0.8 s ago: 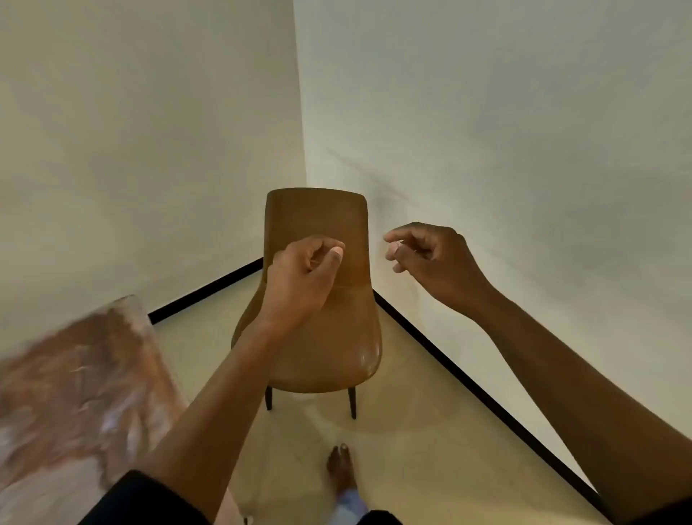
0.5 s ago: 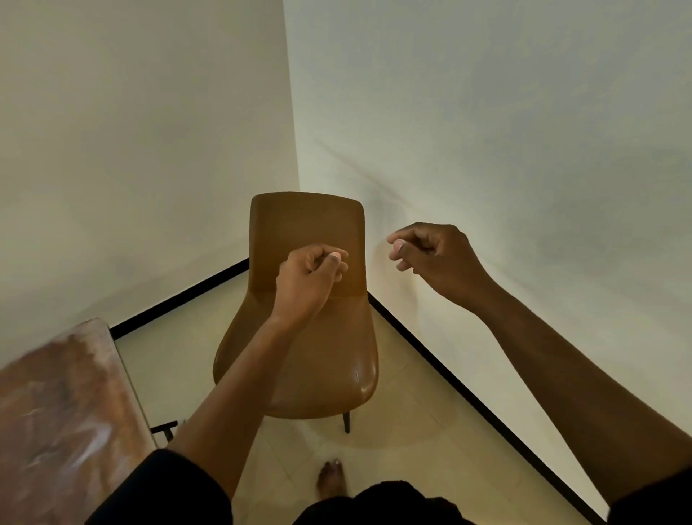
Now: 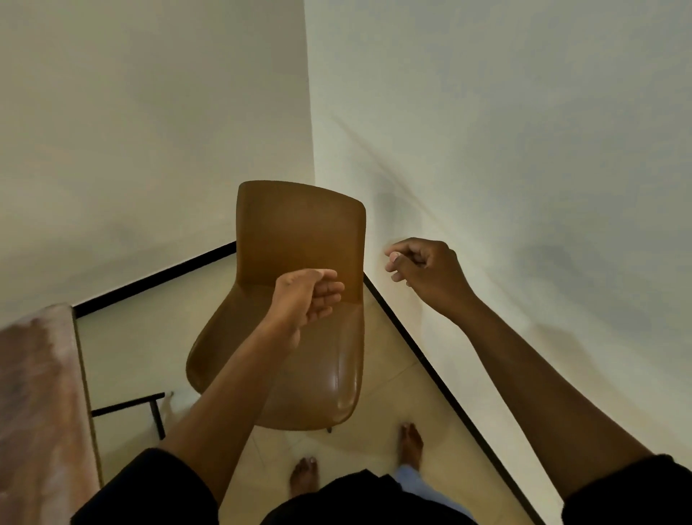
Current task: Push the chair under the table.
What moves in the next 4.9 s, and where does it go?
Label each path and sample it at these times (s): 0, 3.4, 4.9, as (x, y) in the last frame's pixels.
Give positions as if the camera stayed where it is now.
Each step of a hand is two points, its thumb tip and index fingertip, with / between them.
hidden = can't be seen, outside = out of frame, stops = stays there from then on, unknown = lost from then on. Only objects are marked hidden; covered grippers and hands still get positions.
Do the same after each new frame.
brown leather chair: (290, 303) (266, 333) (230, 387)
left hand: (318, 273)/(335, 275) (319, 346)/(321, 335) (252, 422)/(270, 432)
right hand: (394, 255)/(386, 254) (223, 275)/(219, 258) (218, 307)/(220, 302)

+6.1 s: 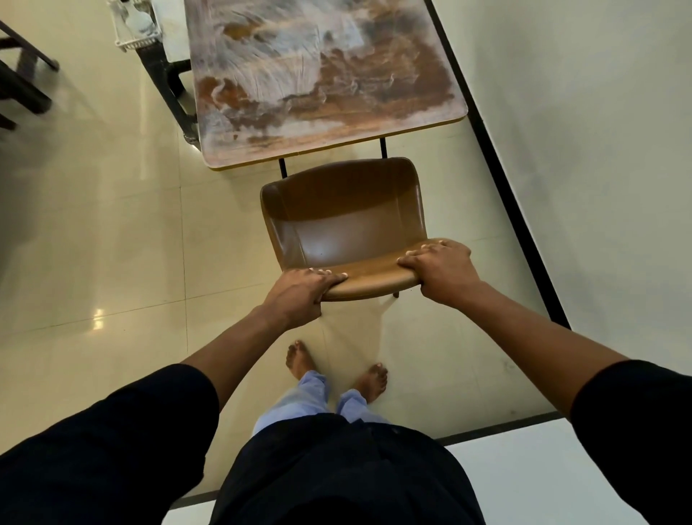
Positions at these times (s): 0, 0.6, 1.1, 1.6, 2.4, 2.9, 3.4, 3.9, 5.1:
brown leather chair: (351, 236) (349, 236) (349, 234) (322, 245) (322, 245) (322, 245) (322, 245) (322, 245) hidden
left hand: (318, 297)/(345, 270) (319, 296)/(347, 266) (350, 306)/(345, 271) (403, 239)/(410, 236) (541, 168)/(534, 172) (614, 96)/(623, 93) (556, 2)/outside outside outside
right hand: (420, 278)/(393, 257) (418, 284)/(394, 261) (421, 283)/(401, 268) (432, 233)/(428, 224) (603, 168)/(592, 162) (675, 104)/(664, 101) outside outside outside

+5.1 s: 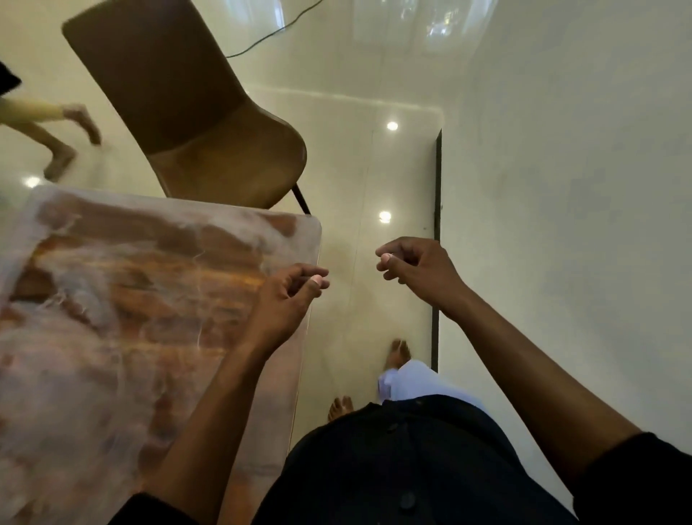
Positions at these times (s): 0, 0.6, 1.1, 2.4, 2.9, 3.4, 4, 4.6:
brown leather chair: (197, 117) (197, 117) (197, 117) (196, 111) (202, 119) (205, 105) (227, 125) (236, 148)
left hand: (314, 277)/(324, 271) (318, 117)/(325, 113) (271, 60)/(278, 60) (189, 48)/(203, 62) (212, 65)/(213, 69) (216, 46)/(213, 46) (267, 86)/(272, 90) (271, 104)/(281, 118)
right hand: (386, 256)/(380, 256) (352, 84)/(347, 89) (295, 21)/(293, 25) (136, 58)/(128, 71) (115, 78)/(101, 74) (114, 71)/(105, 70) (138, 57)/(143, 53) (164, 81)/(162, 77)

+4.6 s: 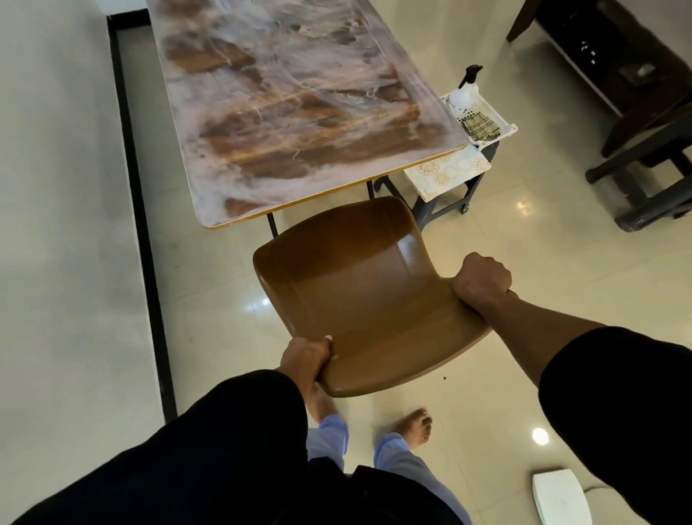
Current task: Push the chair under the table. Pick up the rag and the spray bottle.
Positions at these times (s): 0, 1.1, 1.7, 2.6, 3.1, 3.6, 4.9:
brown leather chair: (368, 294) (357, 282) (380, 295) (376, 298) (380, 295) (385, 298) (264, 298)
left hand: (329, 331)/(318, 335) (315, 317)/(303, 323) (365, 314)/(351, 343) (349, 351)/(357, 331) (351, 358)/(361, 335) (407, 352)/(389, 339) (619, 217)/(624, 217)
right hand: (462, 279)/(468, 281) (448, 279)/(449, 280) (409, 338)/(428, 328) (449, 325)/(432, 318) (453, 324)/(435, 317) (445, 345)/(434, 322) (677, 213)/(665, 215)

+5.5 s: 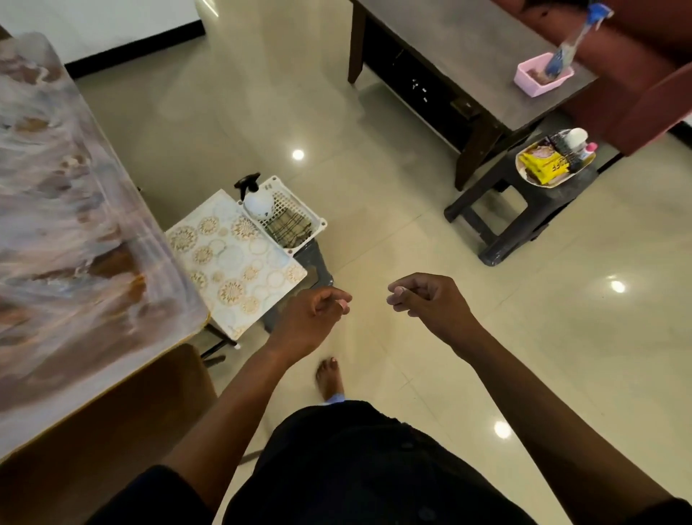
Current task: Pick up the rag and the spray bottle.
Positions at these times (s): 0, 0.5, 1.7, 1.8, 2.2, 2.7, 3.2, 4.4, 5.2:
left hand: (340, 301)/(351, 299) (367, 177)/(374, 178) (236, 24)/(242, 20) (221, 22)/(226, 16) (182, 31)/(183, 26) (158, 71)/(152, 68) (146, 108)/(139, 109) (279, 186)/(276, 191) (291, 203)/(299, 209)
right hand: (400, 289)/(392, 291) (401, 168)/(396, 171) outside/(259, 4) outside/(241, 0) outside (124, 41)/(125, 45) (105, 96)/(105, 93) (269, 209)/(277, 214) (278, 219)/(280, 219)

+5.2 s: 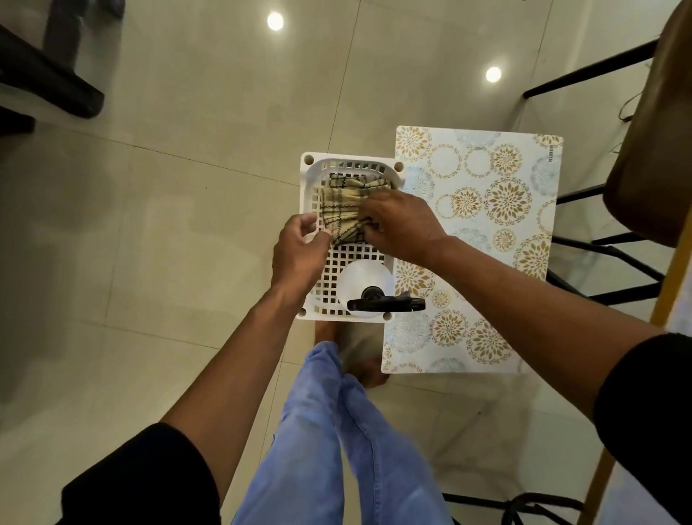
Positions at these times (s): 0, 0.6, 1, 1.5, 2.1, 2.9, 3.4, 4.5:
beige plaid rag: (348, 208) (343, 190) (343, 209) (371, 204) (413, 250) (475, 249) (478, 261) outside
white spray bottle with black trigger: (368, 291) (368, 291) (368, 291) (368, 291) (368, 291) (380, 304) (385, 298) outside
left hand: (326, 226)/(320, 215) (328, 206)/(323, 172) (307, 186)/(336, 191) (356, 193)/(370, 182) (395, 220)/(401, 208) (399, 331)/(409, 271) (408, 298)/(418, 271) outside
right hand: (372, 221)/(366, 223) (362, 186)/(352, 180) (362, 191)/(360, 177) (401, 203)/(416, 172) (426, 255)/(405, 226) (467, 256)/(469, 237) (467, 272)/(469, 253) outside

